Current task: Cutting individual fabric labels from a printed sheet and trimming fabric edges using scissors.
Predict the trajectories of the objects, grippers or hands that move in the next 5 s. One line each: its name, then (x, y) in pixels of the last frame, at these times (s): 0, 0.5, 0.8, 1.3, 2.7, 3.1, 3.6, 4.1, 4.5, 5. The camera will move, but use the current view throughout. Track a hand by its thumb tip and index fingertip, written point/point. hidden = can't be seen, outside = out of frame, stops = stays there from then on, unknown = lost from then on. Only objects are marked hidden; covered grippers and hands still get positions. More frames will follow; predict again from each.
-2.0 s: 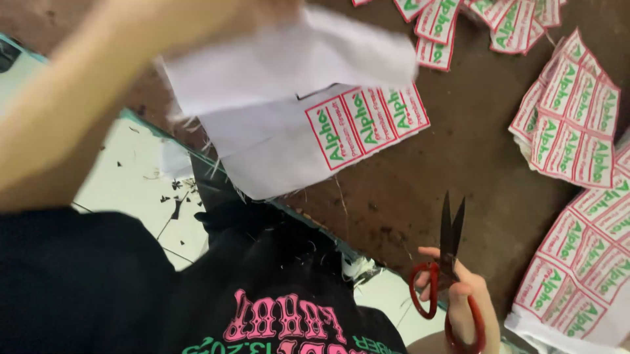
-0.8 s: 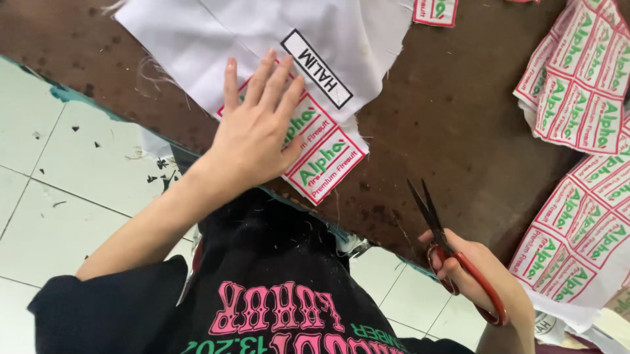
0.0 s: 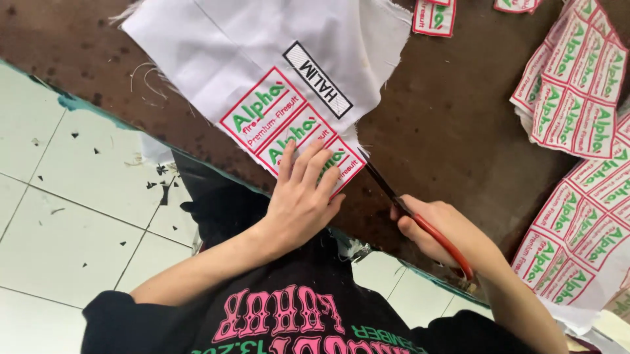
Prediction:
red-handled scissors: (409, 214) (414, 211) (415, 210) (411, 205) (404, 205) (402, 202) (396, 199) (404, 215) (409, 217) (404, 226)
white fabric sheet with HALIM tag: (276, 64) (270, 68) (266, 68) (269, 70) (264, 80) (263, 82) (264, 82) (264, 82) (275, 84) (279, 88)
strip of three Alpha labels: (293, 136) (294, 134) (292, 132) (291, 131) (287, 132) (286, 133) (287, 135) (287, 135) (297, 142) (297, 149)
left hand: (342, 195)/(337, 169) (341, 186)/(336, 177) (343, 186)/(337, 175) (343, 185)/(337, 178) (338, 183)/(337, 181) (338, 185)/(336, 184) (342, 212)/(339, 210) (324, 226)/(342, 220) (302, 199)/(304, 177) (306, 201)/(305, 174)
right hand: (392, 214)/(405, 223) (414, 218)/(406, 231) (409, 211)/(410, 227) (405, 207)/(406, 218) (407, 204)/(393, 216) (405, 205)/(389, 212) (402, 197)/(386, 215) (436, 212)/(383, 233) (456, 212)/(392, 240) (440, 226)/(384, 244)

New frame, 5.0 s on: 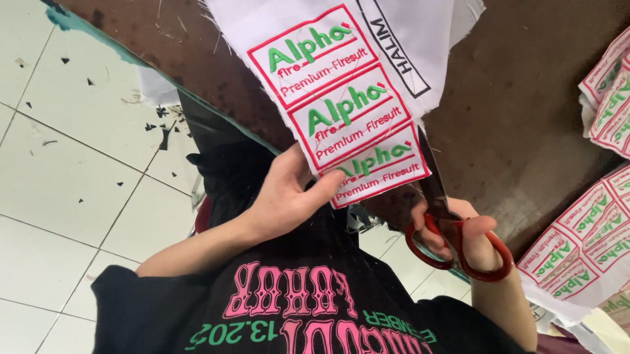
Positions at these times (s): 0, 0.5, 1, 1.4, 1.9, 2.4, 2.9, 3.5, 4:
red-handled scissors: (443, 214) (426, 228) (416, 219) (412, 215) (407, 218) (404, 216) (404, 214) (401, 221) (403, 216)
white fabric sheet with HALIM tag: (345, 34) (355, 37) stops
strip of three Alpha labels: (348, 116) (330, 120) (332, 120) (333, 123) (336, 127) (337, 129) (339, 131) (336, 143) (342, 144)
left hand: (344, 177)/(345, 146) (336, 168)/(353, 146) (337, 169)/(356, 146) (337, 172)/(360, 149) (341, 176)/(360, 151) (340, 179)/(361, 157) (331, 176)/(354, 156) (336, 159)/(354, 139) (337, 163)/(357, 141)
right hand: (492, 224)/(412, 229) (448, 256)/(396, 235) (450, 253)/(379, 218) (438, 249)/(373, 205) (429, 265)/(372, 221) (421, 252)/(373, 225) (427, 247)/(372, 225) (434, 260)/(371, 235) (429, 246)/(377, 235)

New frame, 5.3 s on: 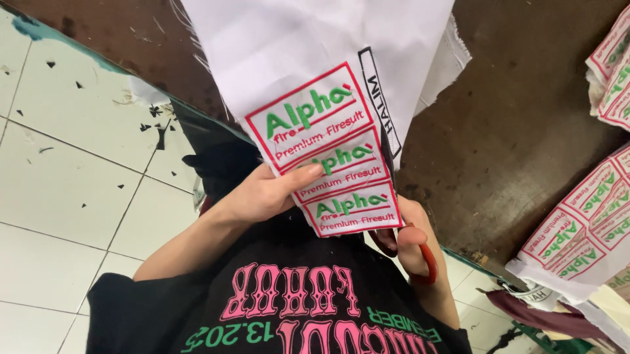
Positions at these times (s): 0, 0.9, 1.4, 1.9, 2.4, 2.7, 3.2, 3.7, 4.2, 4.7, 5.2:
red-handled scissors: (400, 211) (397, 203) (396, 199) (402, 198) (402, 200) (407, 200) (403, 196) (405, 196) (397, 201) (399, 196) (392, 190)
white fabric sheet with HALIM tag: (325, 49) (333, 55) (336, 58) (347, 57) (355, 65) (362, 67) stops
strip of three Alpha labels: (333, 165) (335, 172) (337, 176) (343, 180) (341, 183) (342, 190) (343, 198) (339, 200) (332, 193) (335, 200) (333, 202)
left hand: (322, 167)/(348, 147) (324, 162)/(341, 138) (324, 167)/(341, 143) (328, 158)/(344, 132) (320, 148)/(334, 124) (325, 155)/(341, 133) (325, 163)/(346, 148) (324, 159)/(343, 141) (309, 157)/(330, 133) (315, 167)/(338, 143) (313, 168)/(336, 148)
right hand: (422, 244)/(381, 242) (428, 251)/(354, 216) (433, 245)/(344, 205) (425, 240)/(347, 198) (432, 243)/(342, 180) (453, 247)/(333, 157) (462, 237)/(360, 143) (405, 211)/(353, 134) (426, 223)/(343, 178) (434, 219)/(339, 155) (446, 207)/(338, 144)

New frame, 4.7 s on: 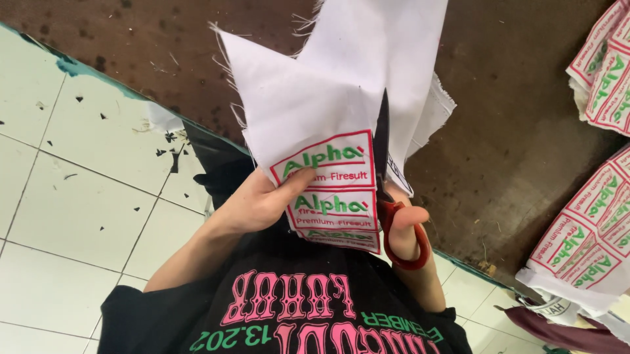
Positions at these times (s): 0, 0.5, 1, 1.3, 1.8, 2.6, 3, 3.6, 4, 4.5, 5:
red-handled scissors: (386, 195) (380, 190) (379, 190) (380, 192) (411, 229) (413, 215) (412, 214) (407, 215) (403, 211) (391, 208) (386, 204)
white fabric sheet with HALIM tag: (352, 87) (350, 87) (351, 85) (353, 86) (365, 93) (382, 101) (381, 102) (382, 105) (380, 103) (371, 104) (369, 102)
strip of three Alpha labels: (331, 205) (329, 206) (329, 206) (312, 198) (268, 192) (280, 192) (279, 191) (286, 197) (286, 192) (283, 196) (285, 200)
left hand: (312, 175)/(332, 152) (310, 176)/(330, 156) (313, 174)/(330, 149) (306, 175)/(316, 132) (283, 142)/(301, 135) (308, 143)/(318, 144) (311, 143)/(312, 153) (319, 150)/(312, 158) (323, 131)/(306, 150) (321, 140)/(285, 152) (328, 148)/(291, 160)
right hand: (415, 212)/(332, 162) (428, 203)/(330, 152) (426, 201)/(338, 174) (442, 217)/(352, 207) (474, 253)/(371, 227) (447, 242)/(389, 229) (445, 241)/(394, 230) (437, 246)/(384, 226) (430, 241)/(390, 230) (412, 237)/(380, 225) (400, 232)/(355, 209)

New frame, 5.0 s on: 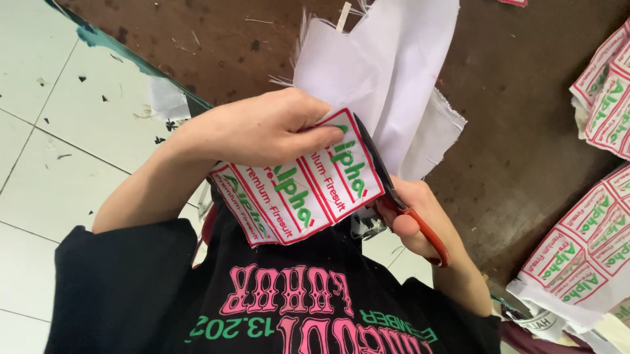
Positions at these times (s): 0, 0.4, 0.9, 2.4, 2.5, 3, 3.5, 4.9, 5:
red-handled scissors: (394, 197) (386, 190) (379, 183) (478, 225) (476, 225) (472, 214) (479, 207) (508, 234) (497, 229)
white fabric sheet with HALIM tag: (386, 93) (382, 88) (382, 88) (398, 86) (397, 89) hidden hidden hidden hidden
strip of three Alpha labels: (293, 185) (292, 185) (288, 184) (304, 173) (308, 173) (272, 41) outside (494, 122) (477, 137)
left hand: (340, 137)/(303, 145) (334, 139)/(296, 147) (330, 144)/(298, 157) (360, 151)/(353, 151) (361, 150)/(357, 149) unknown
right hand: (409, 222)/(360, 203) (403, 214)/(357, 201) (393, 209)/(344, 186) (515, 244)/(443, 214) (512, 241)/(441, 213) (504, 223)/(439, 202) (505, 213)/(444, 195) (561, 269)/(468, 208) (545, 259)/(460, 204)

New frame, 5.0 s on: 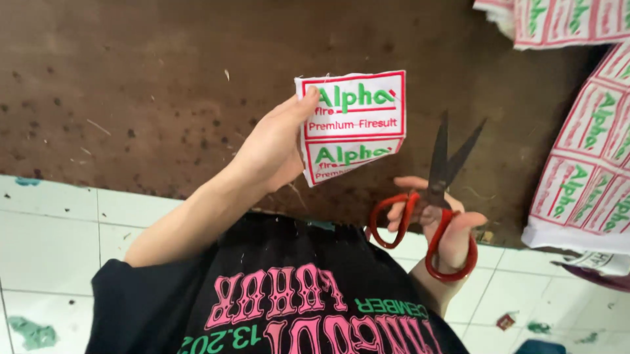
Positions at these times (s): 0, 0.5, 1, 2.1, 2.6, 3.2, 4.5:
red-handled scissors: (433, 199) (399, 179) (431, 166) (362, 222) (357, 220) stops
strip of three Alpha labels: (352, 123) (338, 178) (377, 141) (327, 115) (327, 121) (326, 122) (321, 132)
left hand: (322, 85)/(345, 87) (317, 136)/(336, 142) (318, 258)/(343, 185) (325, 136)/(329, 139) (325, 141)/(321, 146) (326, 143)/(321, 148) (326, 157)/(326, 154)
right hand: (481, 221)/(399, 181) (367, 195)/(375, 163) (423, 137)/(415, 109) (372, 259)/(342, 220) (361, 262)/(340, 217) (363, 250)/(336, 226) (365, 244)/(333, 219)

